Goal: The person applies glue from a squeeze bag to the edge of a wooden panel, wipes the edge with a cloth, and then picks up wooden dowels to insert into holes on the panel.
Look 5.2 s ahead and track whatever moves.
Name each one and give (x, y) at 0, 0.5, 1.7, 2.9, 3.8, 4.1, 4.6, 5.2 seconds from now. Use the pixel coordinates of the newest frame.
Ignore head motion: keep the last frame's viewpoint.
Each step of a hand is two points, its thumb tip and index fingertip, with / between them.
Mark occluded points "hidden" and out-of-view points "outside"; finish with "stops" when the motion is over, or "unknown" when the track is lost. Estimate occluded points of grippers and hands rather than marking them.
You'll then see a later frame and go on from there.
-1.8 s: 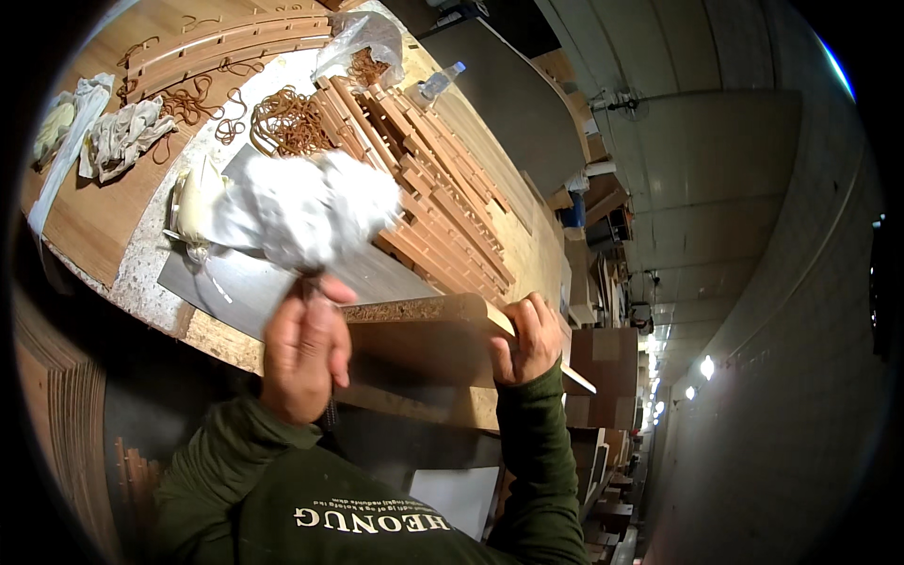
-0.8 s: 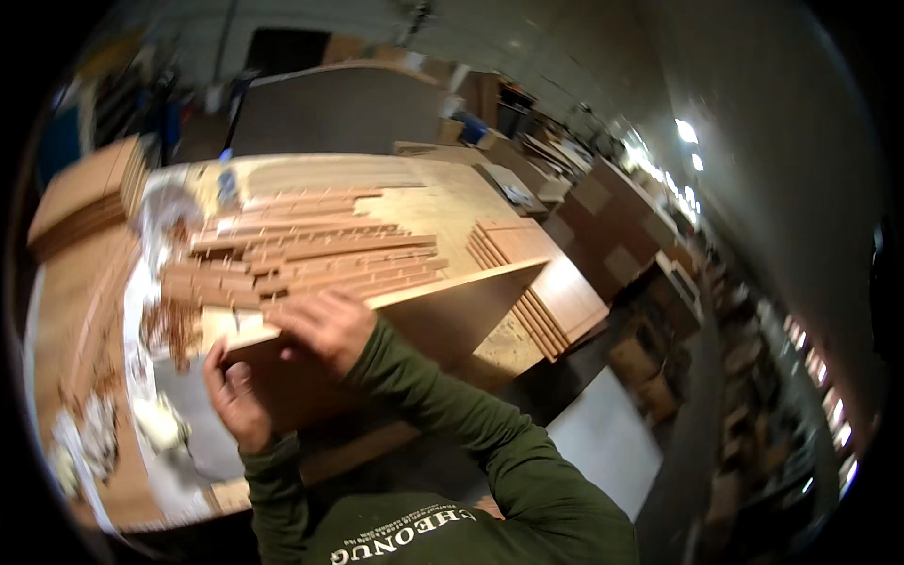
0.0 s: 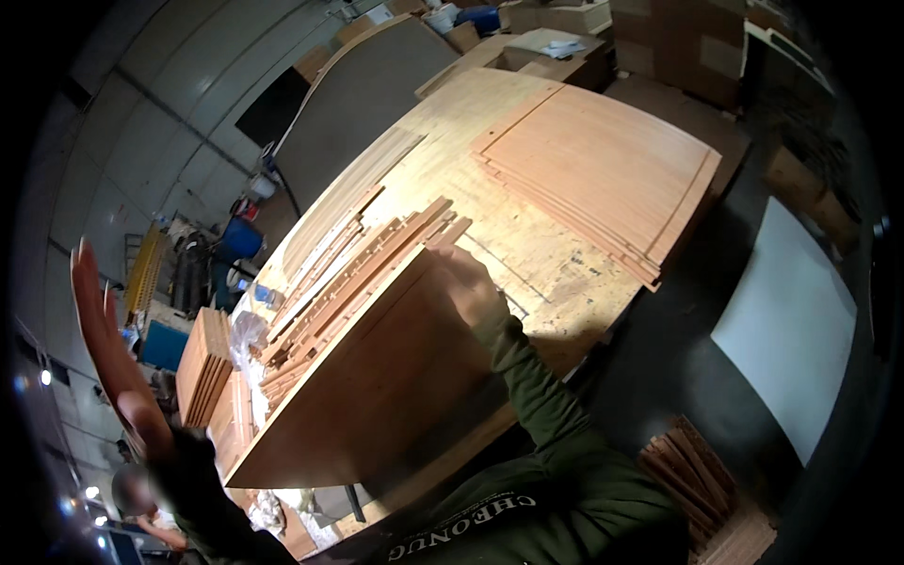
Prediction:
wooden panel with rounded edge: (370, 388) (429, 365) (443, 349) (410, 355) (414, 371) (406, 375) (409, 373) (362, 426)
left hand: (143, 399)/(83, 259) (419, 346)/(387, 242) (416, 318)/(387, 286) (368, 374)/(342, 347) (363, 371)/(334, 336) (364, 368)/(338, 345) (374, 362)/(346, 348) (328, 442)/(291, 429)
right hand: (434, 272)/(426, 255) (427, 299)/(423, 273) (430, 305)/(436, 275) (435, 303)/(408, 264) (469, 269)/(462, 270) (411, 288)/(401, 264) (430, 297)/(420, 258) (480, 252)/(482, 224)

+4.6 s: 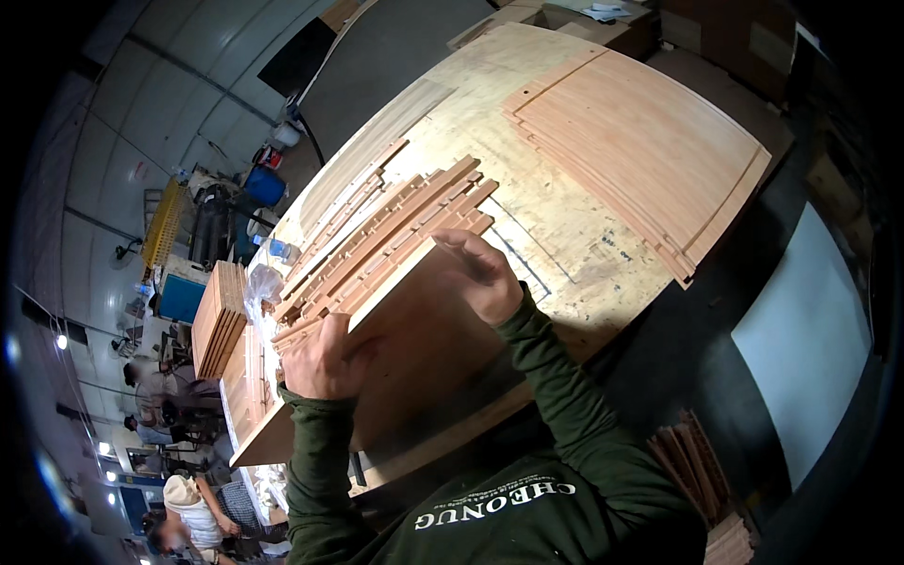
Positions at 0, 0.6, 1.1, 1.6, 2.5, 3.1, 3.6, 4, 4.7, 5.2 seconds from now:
wooden panel with rounded edge: (410, 360) (362, 399) (354, 392) (295, 454) (283, 472) (293, 464) stops
hammer with white cloth-wrapped head: (356, 466) (356, 466) (356, 466) (356, 466) (362, 434) (276, 446) (274, 479) (274, 465) (298, 464) (290, 464)
left hand: (375, 343)/(346, 327) (325, 415)/(288, 402) (288, 429)/(266, 416) (280, 451)/(253, 450) (372, 460)/(365, 455) (281, 466)/(282, 453) (267, 493)/(269, 480) (274, 488)/(281, 479) (296, 483)/(301, 464) (293, 483)/(293, 473)
right hand: (441, 278)/(433, 235) (503, 230)/(509, 197) (502, 195)/(520, 158) (291, 427)/(274, 406) (257, 455)/(243, 448) (262, 451)/(256, 428) (268, 449)/(257, 434) (273, 445)/(258, 436) stops

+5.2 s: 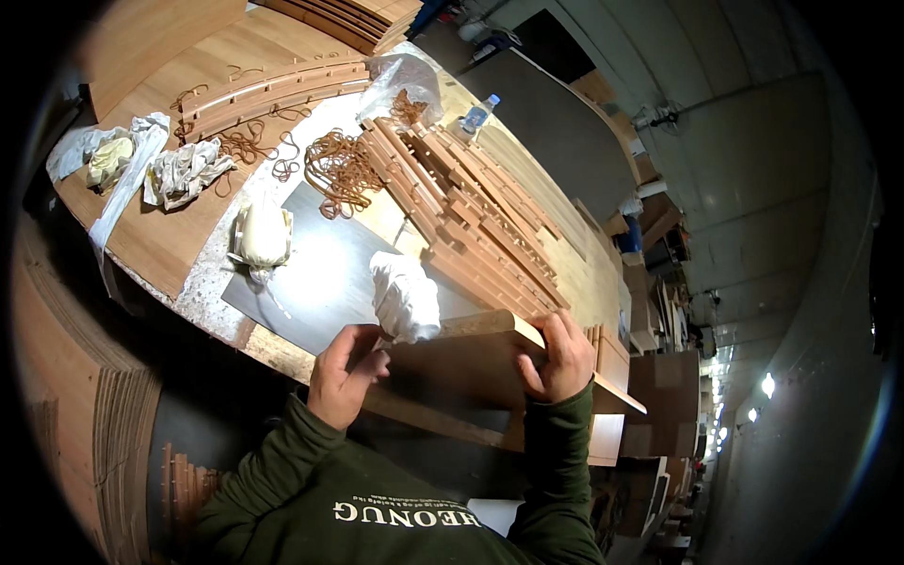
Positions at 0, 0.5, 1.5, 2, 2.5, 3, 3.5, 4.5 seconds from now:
wooden panel with rounded edge: (459, 364) (475, 376) (498, 374) (473, 360) (486, 371) (534, 378) (561, 389) (601, 412)
hammer with white cloth-wrapped head: (393, 325) (414, 332) (421, 322) (364, 296) (444, 322) (608, 346) (563, 340) (604, 395)
left hand: (382, 356)/(380, 337) (427, 370)/(430, 344) (424, 365)/(431, 345) (407, 353)/(414, 348) (434, 359)/(440, 343) (539, 354)/(575, 325) (551, 368)/(556, 345) (609, 407)/(617, 384)
right hand: (521, 354)/(535, 326) (523, 362)/(539, 336) (524, 359)/(537, 342) (522, 359)/(535, 342) (532, 362)/(540, 337) (580, 378)/(596, 363) (571, 381)/(591, 369) (610, 401)/(626, 395)

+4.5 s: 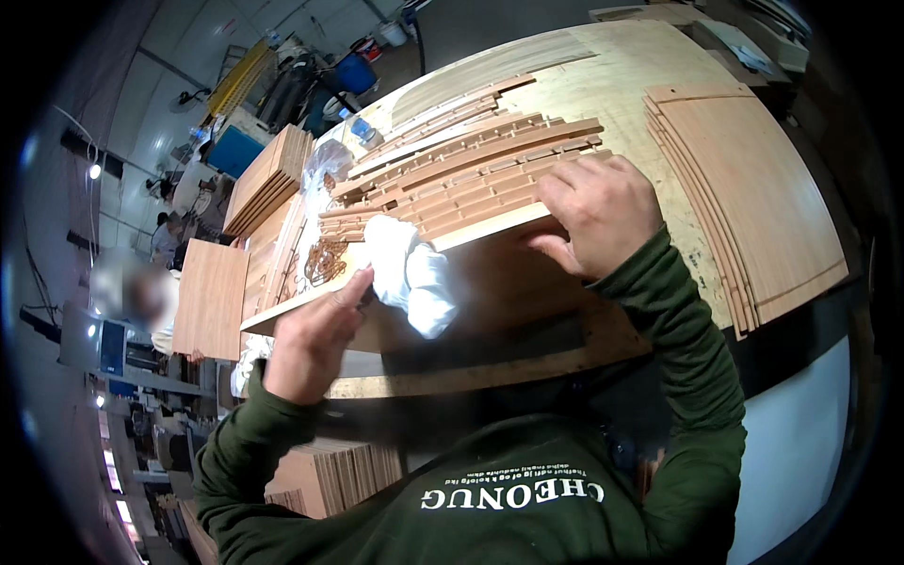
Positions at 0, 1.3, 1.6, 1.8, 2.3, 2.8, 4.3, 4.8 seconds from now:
wooden panel with rounded edge: (480, 290) (540, 263) (567, 267) (568, 256) (559, 259) (563, 262) (556, 262) (551, 259)
hammer with white cloth-wrapped head: (384, 290) (371, 153) (474, 215) (458, 217) (317, 92) (452, 232) (458, 224) (468, 222)
left hand: (346, 318)/(356, 273) (375, 191)/(393, 152) (439, 252)/(458, 199) (416, 236)/(433, 186) (306, 126)/(342, 113) (453, 276)/(428, 187) (420, 229)/(421, 197) (437, 245)/(454, 196)
right hand: (542, 238)/(556, 200) (574, 204)/(590, 167) (594, 185)/(594, 156) (598, 160)/(590, 165) (600, 163)/(595, 175) (588, 161)/(589, 166) (549, 214)/(575, 180) (560, 208)/(575, 173)

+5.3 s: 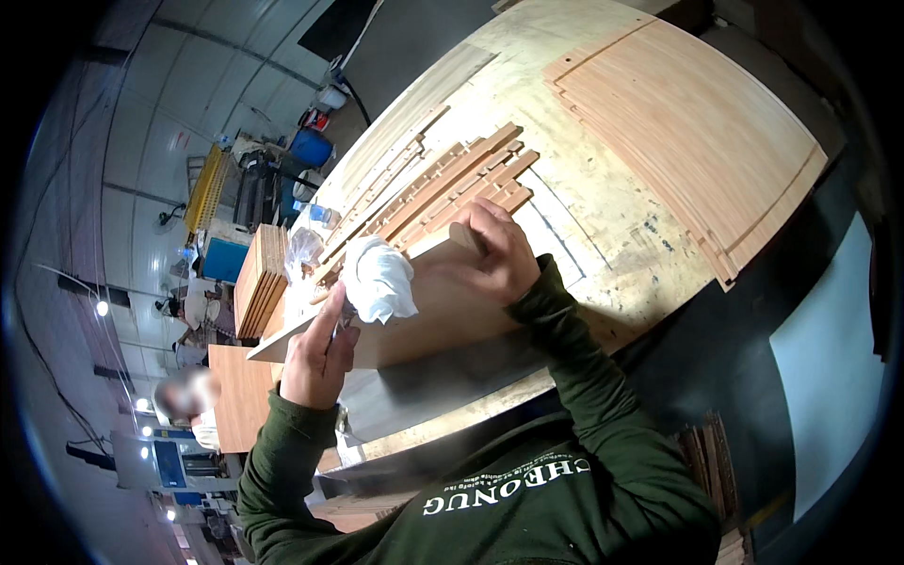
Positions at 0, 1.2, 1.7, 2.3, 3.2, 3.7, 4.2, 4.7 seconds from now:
wooden panel with rounded edge: (427, 314) (413, 322) (382, 328) (381, 346) (411, 433) (434, 389) (472, 353) (474, 347)
hammer with white cloth-wrapped head: (360, 299) (224, 334) (250, 345) (253, 415) (371, 409) stops
left hand: (348, 330)/(338, 282) (234, 369)/(209, 335) (244, 368)/(239, 353) (256, 416)/(253, 405) (323, 408)/(334, 397) (340, 424)/(353, 402) (401, 428)/(390, 409) (440, 429)/(423, 407)
right hand: (437, 272)/(453, 229) (460, 264)/(432, 233) (338, 322)/(317, 304) (354, 355)/(329, 333) (393, 476)/(385, 470) (449, 445)/(431, 432) (512, 430)/(503, 410) (500, 424)/(495, 419)

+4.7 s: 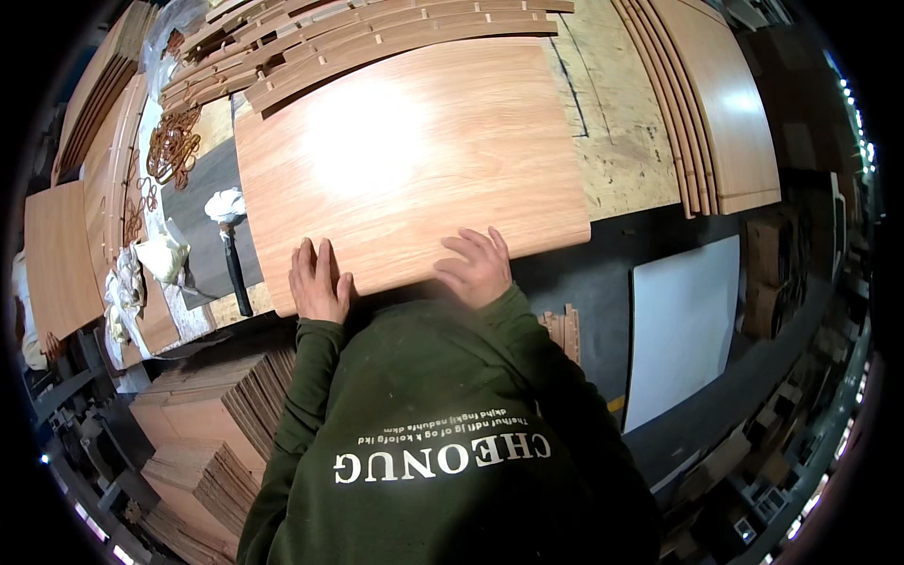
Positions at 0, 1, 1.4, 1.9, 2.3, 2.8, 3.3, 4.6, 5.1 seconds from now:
left hand: (342, 276)/(324, 240) (349, 277)/(331, 240) (318, 286)/(287, 264) (318, 288)/(289, 275) (321, 294)/(299, 273) (327, 295)/(298, 266) (326, 297)/(297, 261) (325, 300)/(298, 262) (311, 282)/(286, 259)
right hand: (445, 275)/(445, 267) (453, 263)/(448, 244) (487, 279)/(488, 272) (480, 237)/(483, 239) (495, 242)/(491, 240) (495, 242)/(492, 238) (500, 246)/(498, 241) (499, 250)/(496, 244) (480, 247)/(476, 235)

